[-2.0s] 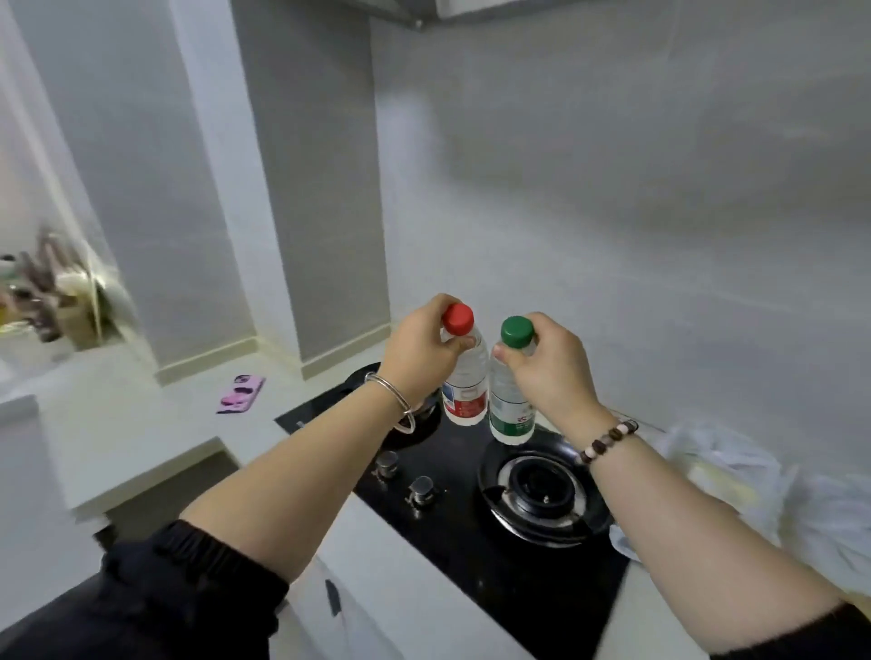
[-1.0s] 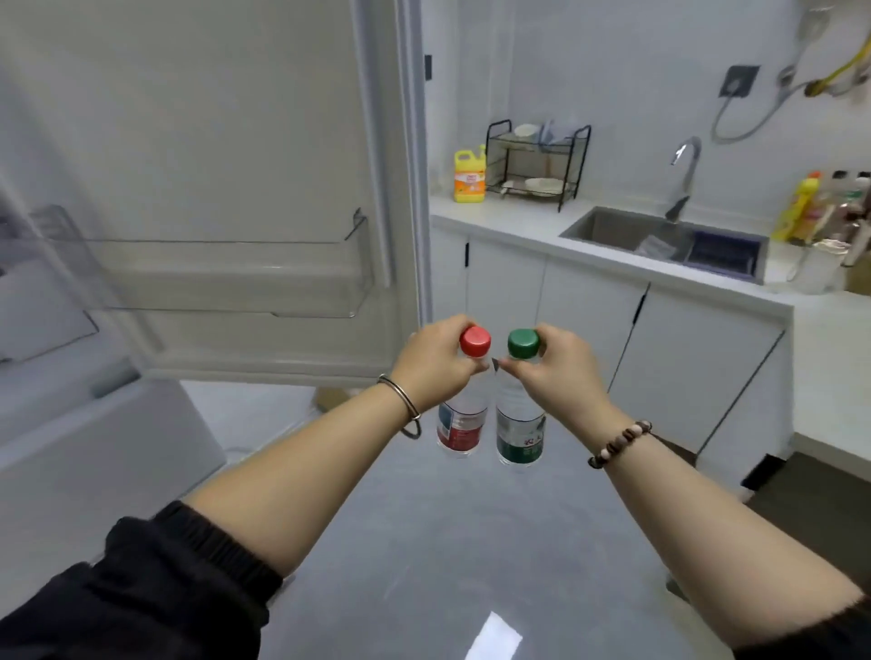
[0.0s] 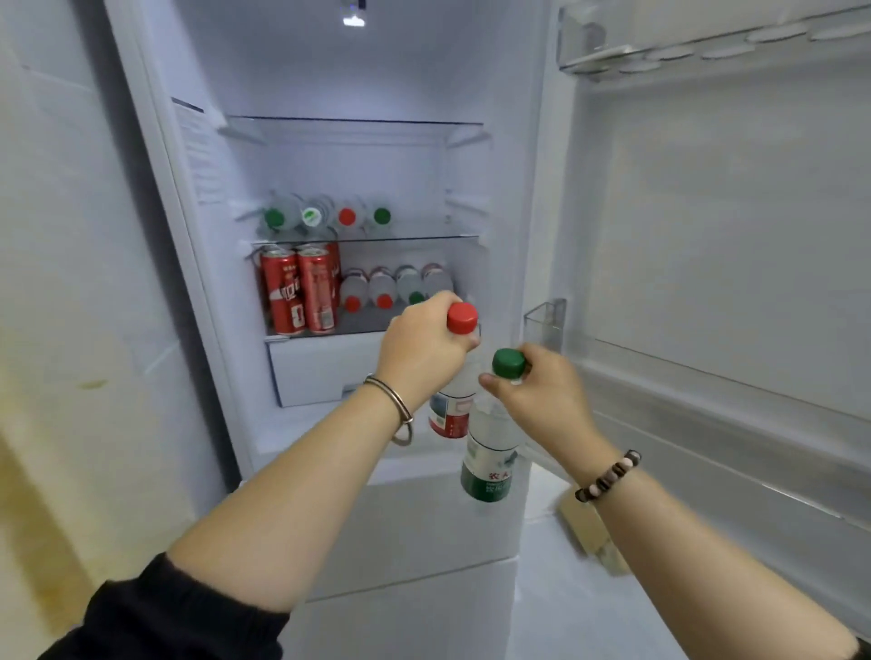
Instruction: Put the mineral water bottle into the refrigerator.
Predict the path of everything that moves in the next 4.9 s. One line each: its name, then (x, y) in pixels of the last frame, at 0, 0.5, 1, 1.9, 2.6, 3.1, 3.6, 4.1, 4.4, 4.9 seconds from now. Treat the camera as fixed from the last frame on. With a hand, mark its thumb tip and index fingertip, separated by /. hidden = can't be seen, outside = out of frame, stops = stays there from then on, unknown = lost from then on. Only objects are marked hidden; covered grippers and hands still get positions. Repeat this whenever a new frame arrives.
water bottle with red cap: (455, 381) (411, 251) (414, 196) (412, 213) stops
water bottle with green cap: (494, 433) (443, 289) (443, 178) (444, 215) stops
left hand: (477, 332)/(465, 314) (406, 236)/(394, 207) (411, 187)/(404, 169) (414, 229)/(414, 209) (416, 216)/(419, 205) (414, 215)/(417, 201) (416, 215)/(412, 207) (419, 212)/(414, 209) (414, 223)/(412, 229) (458, 376)/(460, 345)
right hand: (475, 371)/(502, 374) (431, 246)/(446, 241) (430, 144)/(444, 138) (437, 221)/(453, 201) (445, 211)/(455, 216) (442, 218)/(451, 213) (447, 212)/(448, 209) (446, 212)/(450, 209) (446, 225)/(448, 219) (480, 383)/(496, 366)

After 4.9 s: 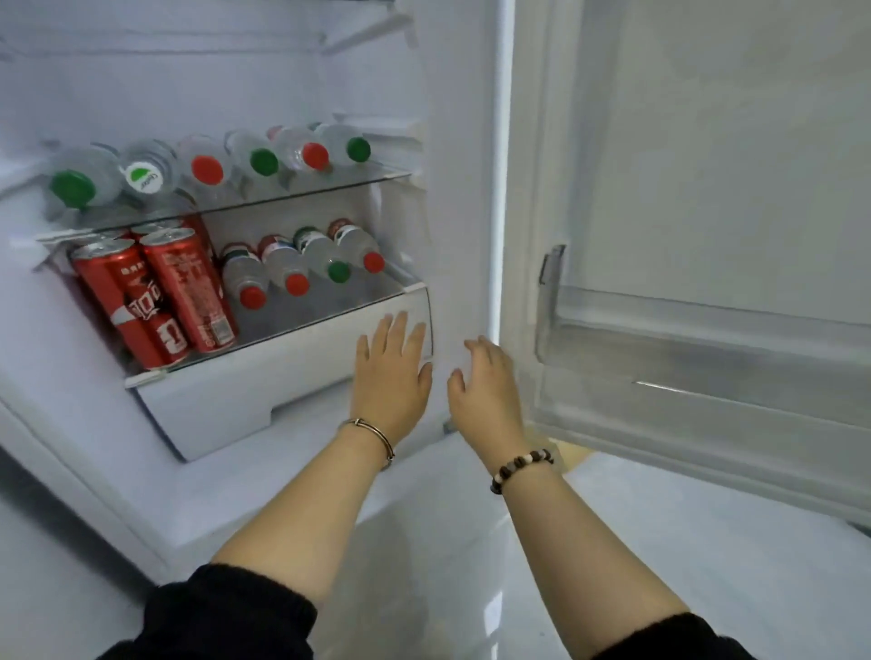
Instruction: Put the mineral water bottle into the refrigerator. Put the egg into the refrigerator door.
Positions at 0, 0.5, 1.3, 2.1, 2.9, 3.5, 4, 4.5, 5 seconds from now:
left hand: (427, 361)/(417, 321) (767, 533)/(757, 468) unknown
right hand: (459, 365)/(469, 337) (857, 561)/outside unknown

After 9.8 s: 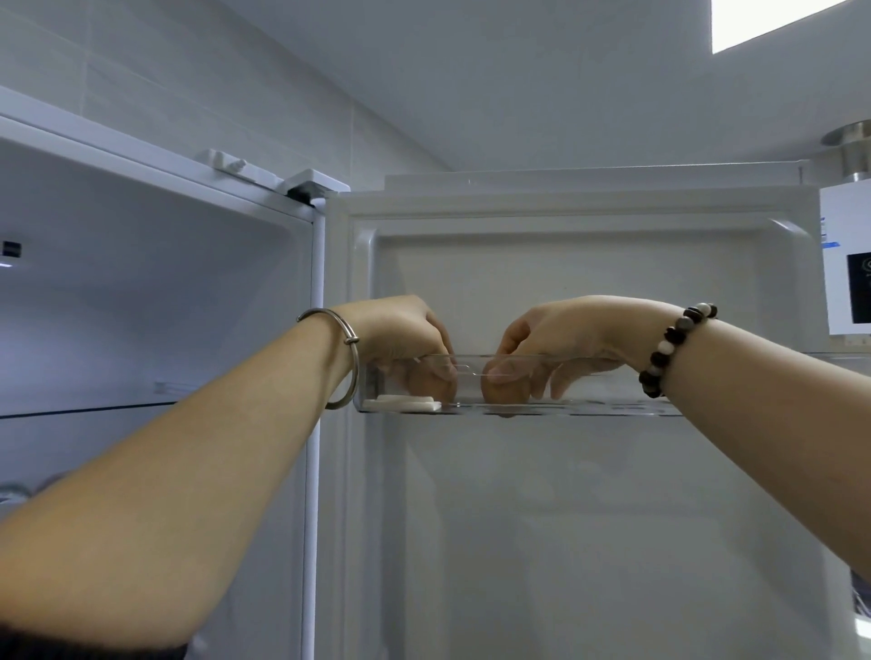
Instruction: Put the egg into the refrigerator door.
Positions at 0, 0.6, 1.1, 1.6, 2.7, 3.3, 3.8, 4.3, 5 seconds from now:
left hand: (453, 375)/(454, 373) (456, 370)/(455, 371) (448, 309)/(455, 318) (559, 320)/(550, 249) unknown
right hand: (485, 382)/(496, 377) (485, 369)/(489, 377) (501, 325)/(504, 339) (607, 312)/(628, 266) unknown

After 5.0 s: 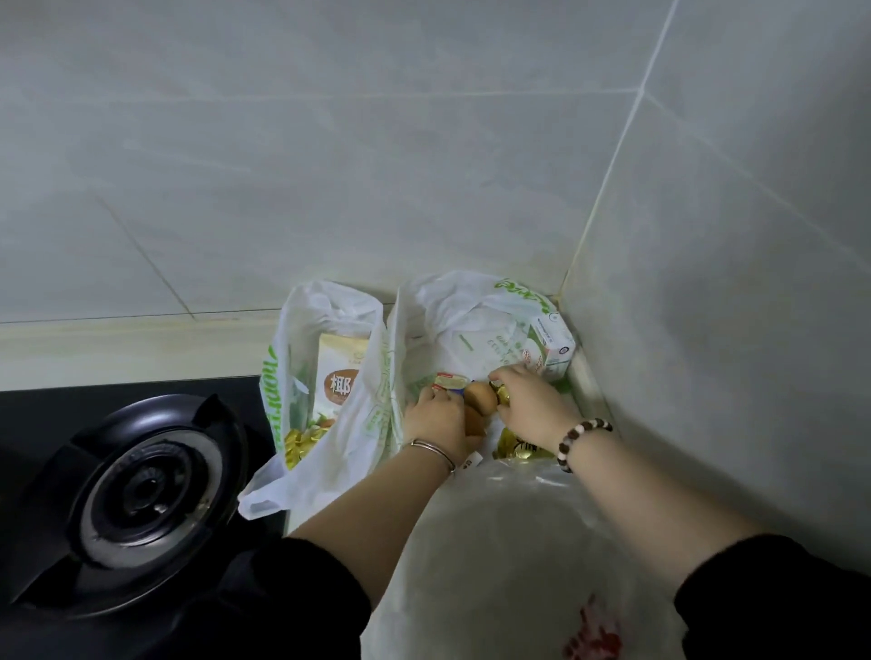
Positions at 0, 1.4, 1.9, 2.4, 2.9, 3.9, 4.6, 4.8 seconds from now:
brown egg: (470, 420) (280, 407) hidden hidden hidden hidden hidden hidden
brown egg: (480, 397) (334, 350) hidden hidden hidden hidden hidden hidden
left hand: (475, 429)/(456, 405) (321, 414)/(290, 373) unknown
right hand: (501, 402)/(489, 372) (322, 369)/(322, 315) unknown

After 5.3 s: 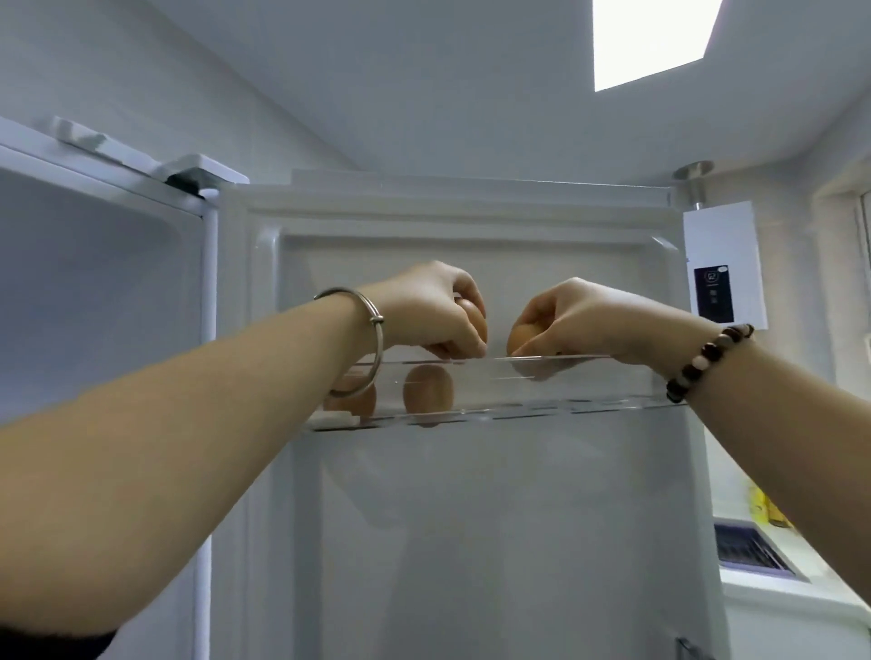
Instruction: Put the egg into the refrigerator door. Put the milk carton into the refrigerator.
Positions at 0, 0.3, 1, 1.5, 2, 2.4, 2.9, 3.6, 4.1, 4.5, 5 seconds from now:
brown egg: (467, 324) (496, 354) (500, 392) (500, 392) (500, 392) (502, 388) (502, 388) hidden hidden hidden hidden
brown egg: (531, 347) (568, 368) (567, 385) (568, 387) (567, 387) (570, 385) (570, 385) hidden hidden hidden hidden
left hand: (483, 355)/(487, 325) (522, 368)/(511, 361) (534, 386)/(510, 398) (540, 376)/(509, 394) (532, 374)/(507, 380) (532, 341)/(513, 347) (787, 377)/(762, 343) unknown
right hand: (511, 360)/(512, 347) (546, 371)/(547, 366) (540, 388)/(550, 384) (545, 369)/(545, 377) (546, 364)/(545, 372) (565, 311)/(562, 325) (857, 362)/(857, 335) unknown

